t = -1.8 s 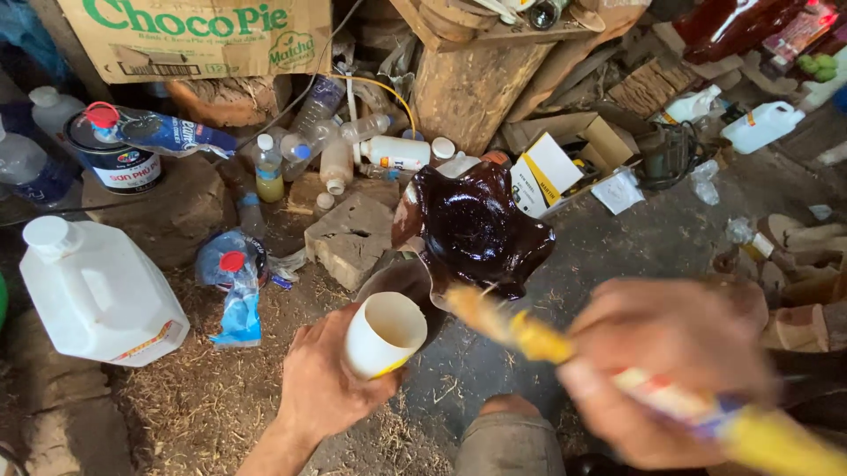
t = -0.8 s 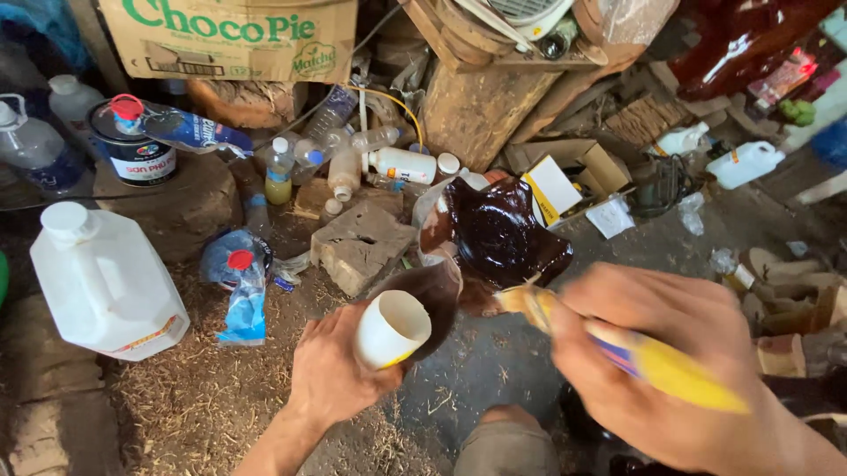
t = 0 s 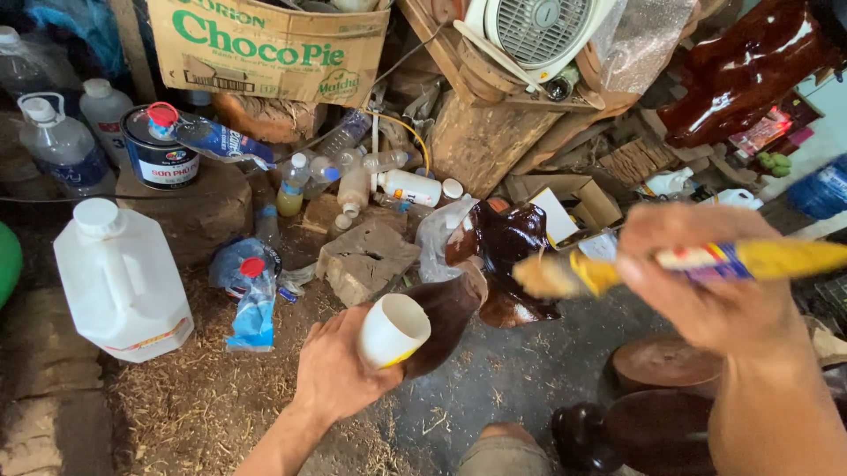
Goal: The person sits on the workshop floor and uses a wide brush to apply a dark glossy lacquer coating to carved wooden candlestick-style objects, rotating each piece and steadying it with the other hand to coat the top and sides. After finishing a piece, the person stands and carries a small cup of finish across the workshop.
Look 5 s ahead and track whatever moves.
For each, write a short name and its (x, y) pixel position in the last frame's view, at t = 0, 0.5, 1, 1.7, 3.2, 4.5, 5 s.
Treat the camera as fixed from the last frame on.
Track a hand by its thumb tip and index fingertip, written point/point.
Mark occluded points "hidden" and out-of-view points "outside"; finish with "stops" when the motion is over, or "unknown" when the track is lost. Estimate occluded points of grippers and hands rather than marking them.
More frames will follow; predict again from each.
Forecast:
yellow-handled paintbrush: (655, 266) (565, 376) (500, 380) (597, 390) (595, 169) (679, 353) (715, 280)
small white plastic cup: (393, 331) (390, 332) (386, 330) (386, 330) (385, 325) (398, 354) (428, 392)
dark wooden vase with fluted rim: (470, 282) (475, 281) (473, 280) (473, 280) (471, 291) (531, 284) (577, 254)
left hand: (391, 365)/(374, 309) (387, 366)/(374, 306) (385, 365)/(367, 307) (386, 363)/(368, 304) (382, 358)/(365, 301) (389, 385)/(390, 330) unknown
right hand: (604, 281)/(610, 275) (535, 353)/(553, 347) (490, 422)/(496, 419) (568, 394)/(587, 405) (548, 173)/(550, 182) (690, 374)/(688, 365) (683, 287)/(698, 277)

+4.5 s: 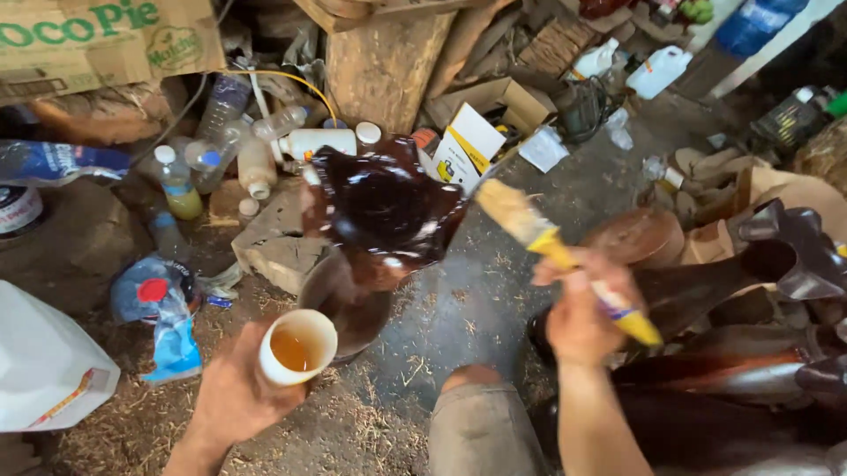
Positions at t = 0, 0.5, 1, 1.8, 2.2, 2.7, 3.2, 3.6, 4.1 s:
yellow-handled paintbrush: (566, 260) (572, 175) (543, 70) (410, 339) (495, 264) (425, 345) (433, 340) (437, 341) (480, 298)
small white plastic cup: (298, 348) (370, 358) (408, 363) stops
dark wooden vase with fluted rim: (371, 245) (411, 193) (411, 193) (417, 176) (421, 186) (401, 187) (376, 151) (387, 146) (408, 152)
right hand: (580, 279)/(577, 270) (541, 194)/(551, 178) (510, 105)/(503, 104) (421, 336)/(433, 332) (506, 268)/(505, 258) (421, 350)/(421, 348) (429, 342)/(430, 340) (436, 337)/(435, 336) (480, 295)/(481, 298)

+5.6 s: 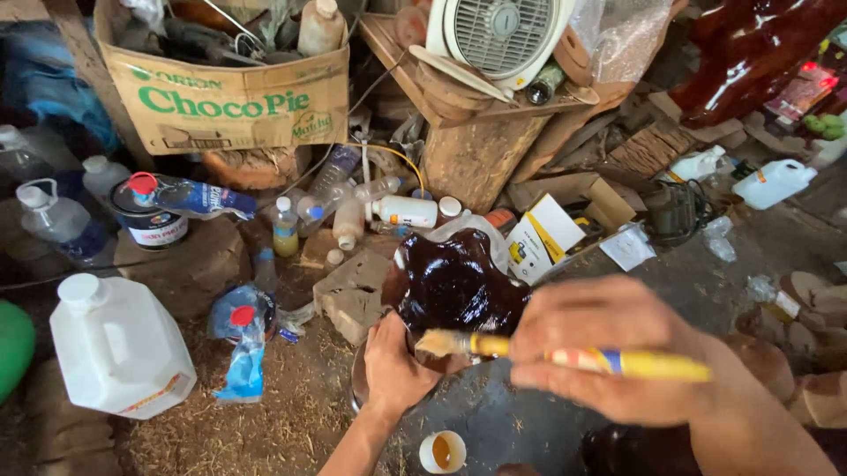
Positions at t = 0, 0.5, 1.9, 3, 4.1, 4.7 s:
yellow-handled paintbrush: (549, 354) (551, 312) (451, 470) (470, 329) (489, 422) (547, 454)
dark wooden vase with fluted rim: (430, 315) (420, 326) (416, 331) (408, 317) (421, 327) (409, 305)
left hand: (454, 347)/(417, 316) (437, 353)/(399, 321) (434, 355)/(402, 315) (438, 350)/(395, 306) (429, 358)/(408, 311) (421, 334)/(404, 293)
right hand: (529, 372)/(534, 353) (520, 363)/(532, 349) (446, 440)/(457, 440) (442, 322)/(457, 323) outside outside

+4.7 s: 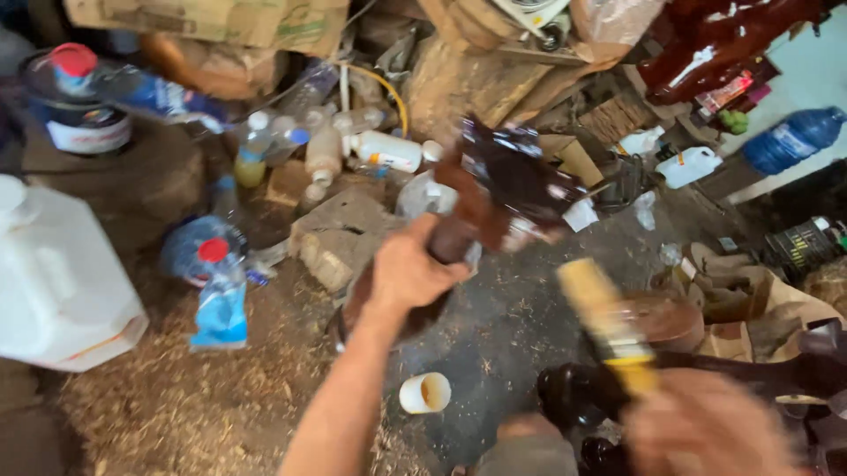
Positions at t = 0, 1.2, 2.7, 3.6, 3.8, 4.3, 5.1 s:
yellow-handled paintbrush: (633, 370) (565, 256) (599, 262) (476, 216) (470, 202) (438, 240) (510, 249)
dark wooden vase with fluted rim: (450, 238) (452, 207) (449, 207) (447, 208) (452, 212) (424, 237) (444, 216)
left hand: (463, 268)/(444, 225) (464, 232)/(440, 195) (461, 234)/(441, 196) (466, 235)/(436, 194) (474, 237)/(449, 202) (457, 222)/(442, 207) (467, 230)/(444, 208)
right hand: outside/(602, 465) (543, 279)/(552, 268) (580, 269)/(587, 276) (466, 232)/(463, 218) (424, 195)/(427, 186) (434, 218)/(437, 204) (468, 237)/(482, 198)

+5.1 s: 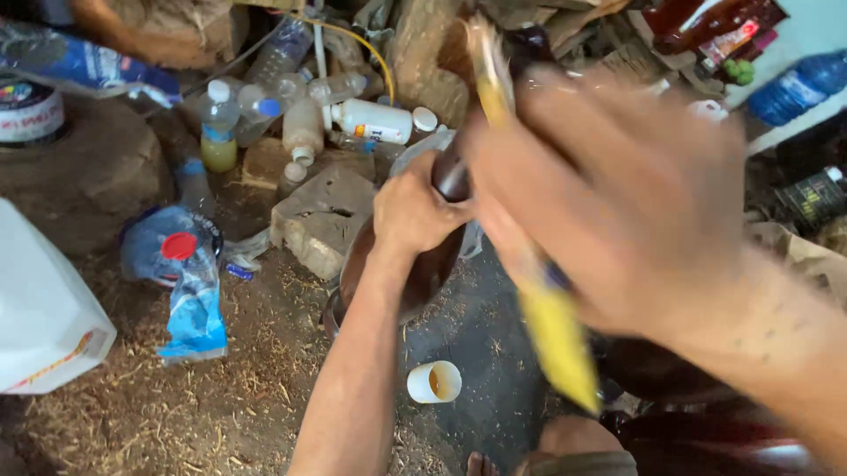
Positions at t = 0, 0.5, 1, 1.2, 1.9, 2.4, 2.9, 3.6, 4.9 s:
yellow-handled paintbrush: (525, 218) (588, 242) (485, 239) (560, 250) (637, 246) (593, 209) (536, 236) (660, 245) (695, 139)
dark wooden vase with fluted rim: (443, 185) (446, 184) (446, 173) (450, 183) (455, 186) (451, 181) (446, 181) (459, 186) (462, 154)
left hand: (470, 199)/(442, 176) (467, 210)/(439, 171) (461, 219)/(445, 172) (471, 217)/(452, 171) (478, 220)/(458, 170) (472, 219)/(451, 175) (468, 221)/(450, 181) (481, 219)/(460, 166) (478, 186)/(450, 147)
right hand: (471, 206)/(486, 153) (557, 249)/(568, 252) (477, 258)/(483, 243) (535, 265)/(551, 265) (601, 267)/(628, 269) (555, 230)/(564, 226) (525, 251)/(534, 244) (650, 247)/(655, 245) (623, 187)/(610, 181)

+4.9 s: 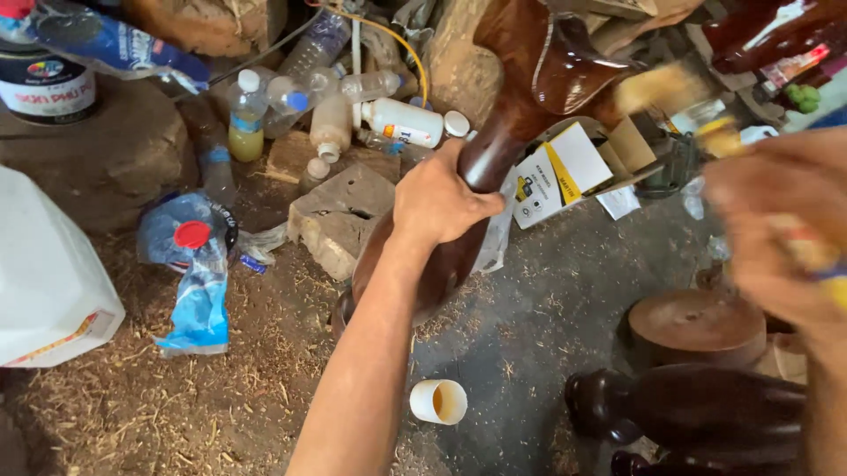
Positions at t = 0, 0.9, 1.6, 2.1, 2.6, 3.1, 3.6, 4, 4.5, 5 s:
yellow-handled paintbrush: (748, 178) (751, 260) (642, 241) (768, 259) (576, 273) (500, 225) (523, 248) (623, 295) (594, 368) outside
dark wooden vase with fluted rim: (483, 165) (482, 185) (509, 193) (514, 190) (496, 192) (504, 177) (495, 176) (494, 184) (514, 195) (546, 256)
left hand: (496, 201)/(472, 156) (507, 199)/(459, 173) (528, 218)/(490, 170) (536, 216)/(490, 167) (524, 212)/(473, 172) (507, 207)/(481, 174) (524, 209)/(476, 172) (521, 203)/(466, 168) (540, 233)/(497, 186) (553, 282)/(531, 235)
right hand: (655, 223)/(641, 215) (705, 249)/(713, 243) (641, 251)/(648, 239) (724, 246)/(743, 244) (563, 264)/(563, 258) (506, 258)/(493, 225) (520, 271)/(515, 245) (608, 294)/(590, 280) (592, 361)/(583, 348) (844, 179)/(831, 159)

